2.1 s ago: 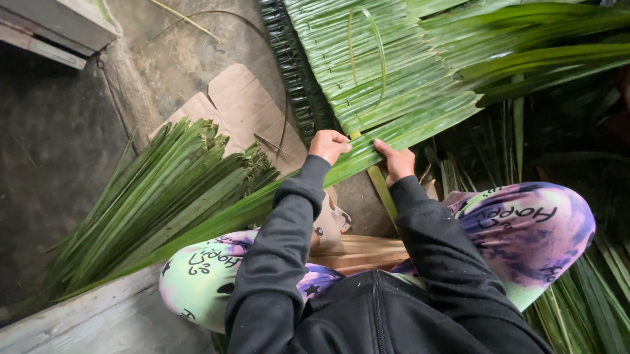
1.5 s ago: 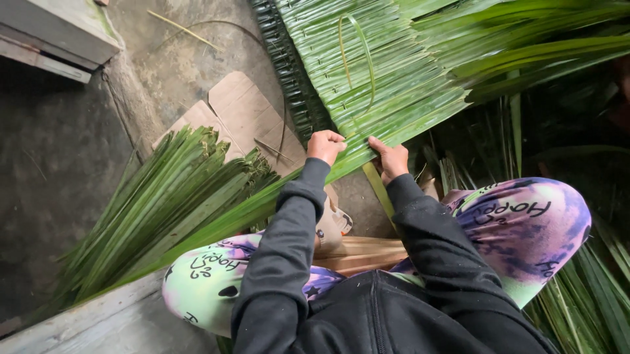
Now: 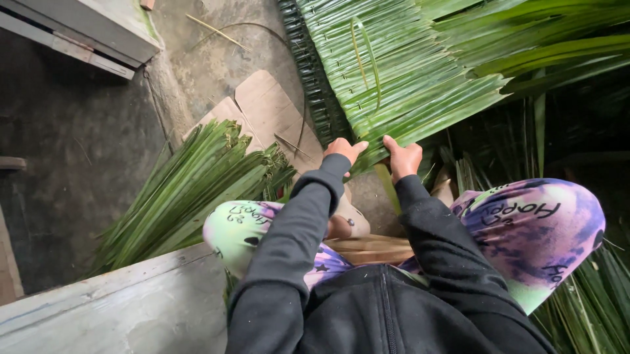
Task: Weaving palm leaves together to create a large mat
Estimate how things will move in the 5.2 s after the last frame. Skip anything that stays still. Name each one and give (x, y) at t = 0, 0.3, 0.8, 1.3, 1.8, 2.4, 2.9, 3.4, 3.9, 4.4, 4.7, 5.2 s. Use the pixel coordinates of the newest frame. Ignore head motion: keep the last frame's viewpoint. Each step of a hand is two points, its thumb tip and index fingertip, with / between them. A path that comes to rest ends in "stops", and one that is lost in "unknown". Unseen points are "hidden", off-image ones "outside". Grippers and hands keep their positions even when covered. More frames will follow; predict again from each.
long green palm leaf: (376, 150) (379, 149) (391, 145) (416, 129) (439, 117) (434, 119) (428, 129) (430, 127) (431, 130) (427, 132) stops
left hand: (365, 145)/(349, 155) (373, 144)/(351, 148) (382, 138)/(374, 139) (380, 128)/(371, 126) (376, 133)/(367, 131) (375, 129)/(367, 130) (360, 131)/(372, 138) (361, 130)/(372, 138) (368, 138)/(369, 134) (357, 136)/(357, 139) (364, 137)/(373, 148) (358, 131)/(344, 136)
right hand: (387, 137)/(397, 143) (386, 137)/(396, 143) (388, 135)/(401, 145) (409, 116)/(423, 119) (432, 100)/(441, 110) (433, 105)/(445, 116) (441, 110)/(451, 126) (441, 109)/(450, 124) (442, 110)/(449, 124) (441, 113)/(450, 127) stops

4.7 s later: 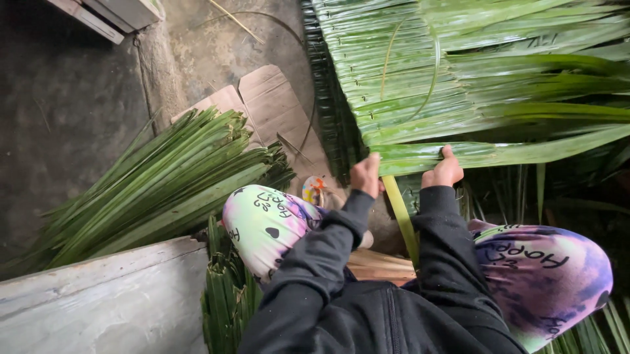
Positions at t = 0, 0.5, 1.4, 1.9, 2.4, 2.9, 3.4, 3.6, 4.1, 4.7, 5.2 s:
long green palm leaf: (435, 156) (435, 156) (434, 154) (432, 153) (432, 145) (432, 146) (431, 149) (434, 144) (430, 145) (432, 143) (426, 143)
left hand: (378, 153)/(384, 165) (373, 147)/(358, 149) (370, 151)/(369, 153) (371, 151)/(367, 154) (373, 150)/(377, 156) (368, 153)/(373, 163) (366, 142)/(372, 153) (367, 143)/(373, 154) (378, 137)/(367, 138) (378, 139)/(369, 137) (369, 105)/(364, 96)
right hand: (451, 142)/(459, 157) (450, 142)/(456, 156) (449, 140)/(454, 155) (449, 139)/(455, 154) (447, 129)/(453, 141) (445, 129)/(454, 138) (446, 135)/(452, 147) (446, 130)/(457, 140) (436, 125)/(439, 134) (405, 120)/(407, 139) (398, 128)/(407, 140)

